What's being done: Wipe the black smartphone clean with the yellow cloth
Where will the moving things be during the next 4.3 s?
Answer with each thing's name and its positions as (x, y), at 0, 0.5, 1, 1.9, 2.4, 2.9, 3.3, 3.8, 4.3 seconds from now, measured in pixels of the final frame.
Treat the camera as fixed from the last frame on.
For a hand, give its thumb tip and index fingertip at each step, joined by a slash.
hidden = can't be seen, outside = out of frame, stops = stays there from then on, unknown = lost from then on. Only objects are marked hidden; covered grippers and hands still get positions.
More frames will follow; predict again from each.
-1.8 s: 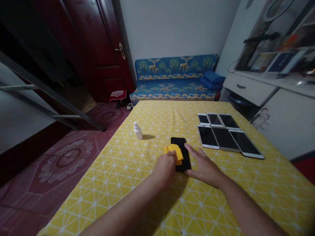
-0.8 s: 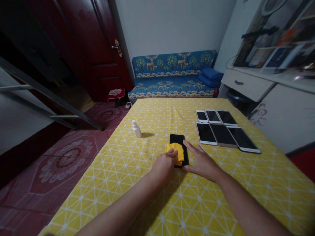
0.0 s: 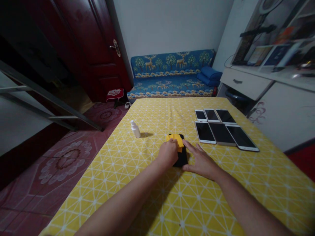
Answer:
yellow cloth: (176, 142) (175, 137) (173, 152) (173, 143) (175, 135) (177, 143) (178, 155) (174, 155) (164, 147)
left hand: (173, 150)/(177, 147) (174, 141)/(177, 141) (171, 159)/(177, 162) (170, 150)/(174, 150) (173, 141)/(177, 142) (176, 152)/(185, 151) (177, 168)/(185, 165) (173, 169)/(180, 165) (159, 157)/(169, 153)
right hand: (184, 167)/(183, 140) (183, 166)/(183, 140) (183, 166)/(184, 140) (183, 167)/(183, 140) (181, 166)/(183, 140) (182, 166)/(184, 140) (182, 166)/(183, 140) (180, 163)/(183, 141) (184, 159)/(182, 150)

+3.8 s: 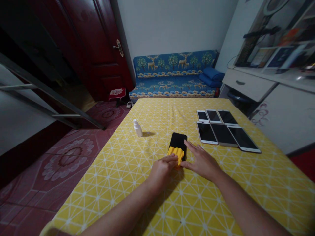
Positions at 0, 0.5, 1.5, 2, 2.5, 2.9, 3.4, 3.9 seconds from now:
yellow cloth: (176, 155) (166, 146) (165, 143) (165, 146) (168, 151) (176, 149) (166, 145) (162, 138)
left hand: (174, 167)/(181, 164) (161, 156)/(171, 152) (160, 152)/(169, 150) (161, 155)/(170, 153) (167, 165)/(174, 162) (175, 162)/(181, 161) (165, 153)/(171, 154) (162, 143)/(166, 140)
right hand: (181, 162)/(184, 141) (185, 158)/(184, 150) (188, 156)/(186, 137) (191, 152)/(188, 136) (191, 152)/(189, 137) (191, 152)/(189, 136) (190, 153)/(189, 137) (189, 153)/(190, 139)

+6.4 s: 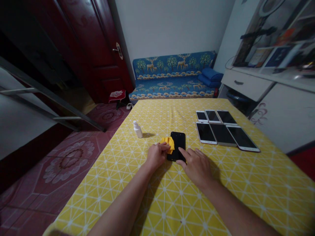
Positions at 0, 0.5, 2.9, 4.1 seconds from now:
yellow cloth: (168, 144) (169, 149) hidden (178, 149)

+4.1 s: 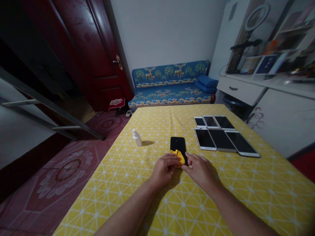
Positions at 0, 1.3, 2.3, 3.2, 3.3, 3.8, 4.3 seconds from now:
yellow cloth: (178, 157) (185, 156) (181, 157) (175, 164) (175, 164) (177, 157) (183, 148)
left hand: (178, 164)/(184, 164) (171, 152)/(169, 149) (176, 149)/(178, 147) (171, 146)/(178, 148) (168, 144)/(178, 147) (165, 143)/(177, 146) (168, 144)/(181, 146)
right hand: (184, 165)/(184, 156) (186, 156)/(184, 153) (184, 160)/(178, 158) (181, 170)/(172, 172) (181, 170)/(172, 171) (178, 164)/(172, 154) (178, 160)/(184, 142)

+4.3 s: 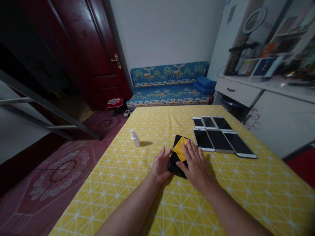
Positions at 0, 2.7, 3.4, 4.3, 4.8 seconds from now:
black smartphone: (180, 156) (170, 148) (169, 148) (171, 149) (175, 154)
yellow cloth: (181, 149) (169, 157) (168, 159) (176, 154) (179, 152)
left hand: (166, 145)/(179, 147) (163, 145)/(170, 146) (161, 143)/(168, 144) (167, 149)/(167, 147) (174, 152)/(176, 150)
right hand: (177, 161)/(182, 143) (174, 164)/(171, 162) (172, 165)/(165, 168) (179, 161)/(173, 162) (186, 159)/(178, 152)

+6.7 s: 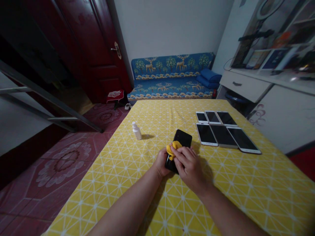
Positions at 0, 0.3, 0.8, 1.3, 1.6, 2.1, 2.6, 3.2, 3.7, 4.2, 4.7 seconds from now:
black smartphone: (179, 150) (172, 145) (172, 148) (176, 149) (178, 149) (182, 153) (179, 149) (168, 142) (167, 142) (179, 149) (179, 149)
yellow cloth: (173, 149) (167, 160) (180, 150) (183, 145) (177, 143) (190, 135) (176, 143) (170, 154) (176, 151) (187, 138) (182, 136)
left hand: (173, 143)/(177, 148) (166, 140)/(179, 139) (168, 141)/(178, 141) (171, 142)/(179, 144) (172, 143)/(179, 145) (177, 145)/(187, 147) (175, 144)/(180, 147) (162, 139)/(173, 136) (160, 139)/(170, 137) (171, 142)/(180, 144) (172, 142)/(179, 141)
right hand: (177, 157)/(169, 147) (172, 167)/(161, 162) (184, 156)/(175, 151) (186, 151)/(177, 145) (180, 150)/(172, 143) (193, 140)/(186, 131) (178, 150)/(170, 141) (175, 159)/(165, 155) (183, 156)/(173, 152) (191, 145)/(183, 137) (187, 141)/(178, 133)

